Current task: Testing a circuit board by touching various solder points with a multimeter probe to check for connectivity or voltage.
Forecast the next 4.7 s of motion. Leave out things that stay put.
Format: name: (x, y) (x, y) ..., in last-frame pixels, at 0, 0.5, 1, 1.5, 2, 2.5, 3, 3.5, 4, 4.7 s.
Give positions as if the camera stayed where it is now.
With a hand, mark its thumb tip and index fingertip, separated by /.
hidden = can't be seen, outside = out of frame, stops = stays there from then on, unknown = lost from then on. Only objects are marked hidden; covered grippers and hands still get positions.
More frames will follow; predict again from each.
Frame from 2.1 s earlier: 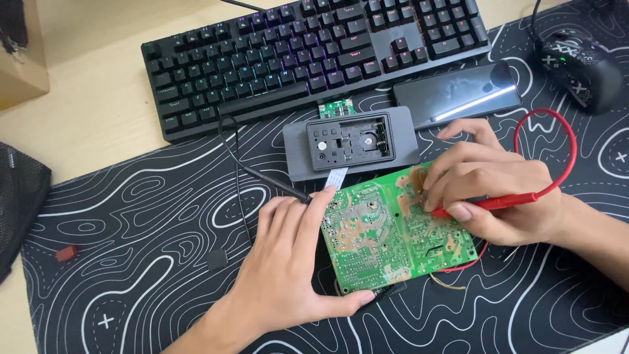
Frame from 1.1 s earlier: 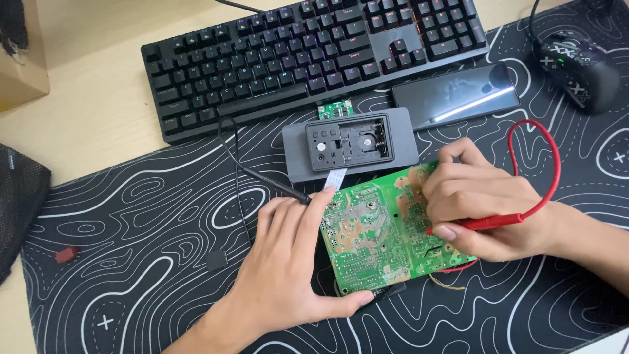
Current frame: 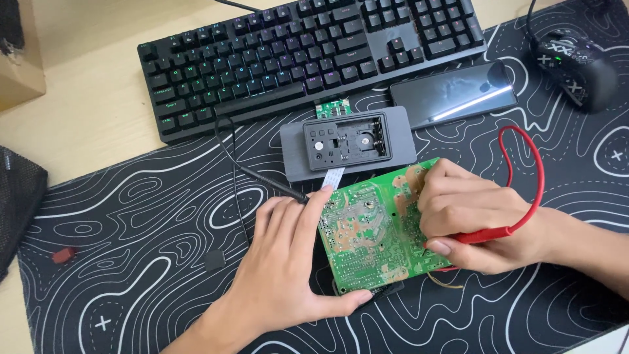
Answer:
red multimeter probe: (467, 238) (465, 239) (460, 262) (460, 269) (455, 281) (453, 284) (440, 284) (430, 272) (432, 257) (428, 247)
right hand: (431, 244)/(438, 246) (431, 245)/(435, 246) (423, 269)/(421, 261) (422, 274)/(421, 266) (414, 289)/(412, 278) (413, 293)/(412, 282) (405, 292)/(397, 282) (403, 283)/(394, 269) (403, 264)/(393, 254) (397, 256)/(393, 243)

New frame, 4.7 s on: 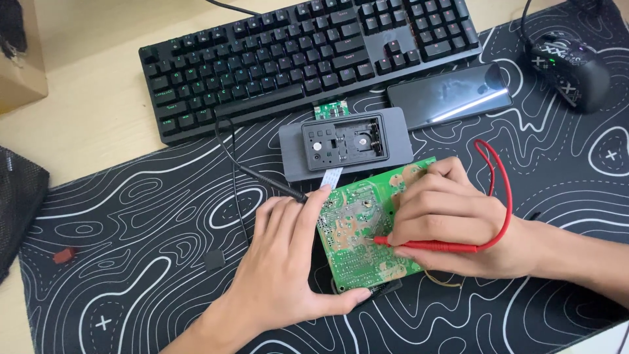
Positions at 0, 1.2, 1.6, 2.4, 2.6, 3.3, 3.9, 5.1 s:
red multimeter probe: (425, 245) (432, 233) (438, 224) (455, 219) (456, 223) (460, 234) (470, 240) (479, 249)
right hand: (395, 254)/(391, 241) (407, 239)/(400, 232) (412, 223)/(406, 221) (425, 210)/(425, 215) (426, 211)/(415, 212) (423, 215)/(409, 208) (432, 209)/(419, 213) (445, 212)/(431, 221)

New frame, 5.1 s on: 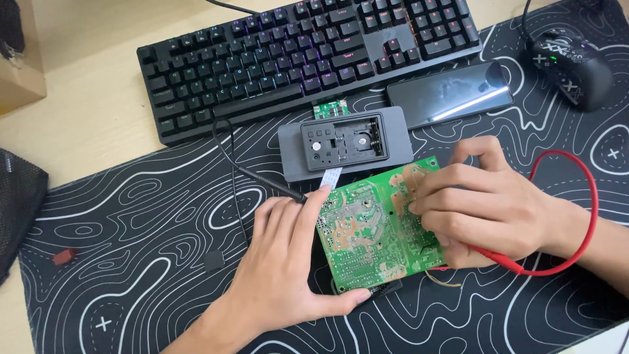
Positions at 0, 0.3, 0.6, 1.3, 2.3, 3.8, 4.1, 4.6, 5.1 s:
red multimeter probe: (480, 250) (478, 248) (480, 251) (479, 252) (474, 250) (457, 272) (453, 269) stops
right hand: (446, 213)/(431, 221) (442, 210)/(429, 217) (442, 212)/(430, 221) (442, 217)/(428, 224) (427, 232)/(417, 234) (414, 274)/(393, 263) (408, 269)/(386, 258) (407, 265)/(383, 255) (402, 262)/(377, 254)

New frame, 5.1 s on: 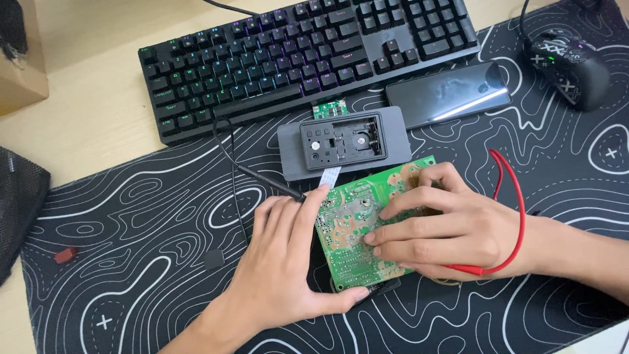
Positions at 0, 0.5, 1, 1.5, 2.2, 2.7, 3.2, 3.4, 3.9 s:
right hand: (399, 260)/(375, 252) (398, 263)/(374, 250) (403, 259)/(376, 247) (406, 259)/(380, 248) (400, 252)/(377, 243) (407, 255)/(378, 242) (409, 249)/(382, 240) stops

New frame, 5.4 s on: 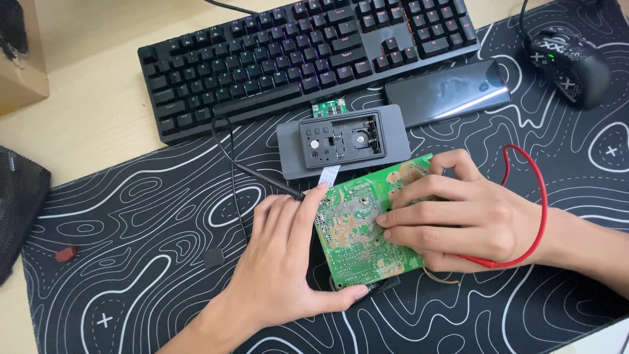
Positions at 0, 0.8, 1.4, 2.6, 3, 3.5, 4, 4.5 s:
red multimeter probe: (459, 257) (462, 259) (457, 257) (449, 252) (454, 255) (452, 256) (446, 253) (451, 257)
right hand: (409, 245)/(388, 236) (408, 246)/(389, 238) (408, 245)/(383, 233) (405, 242)/(380, 232) (408, 247)/(382, 236) (405, 246)/(382, 237) (402, 241)/(375, 237) (408, 252)/(380, 241)

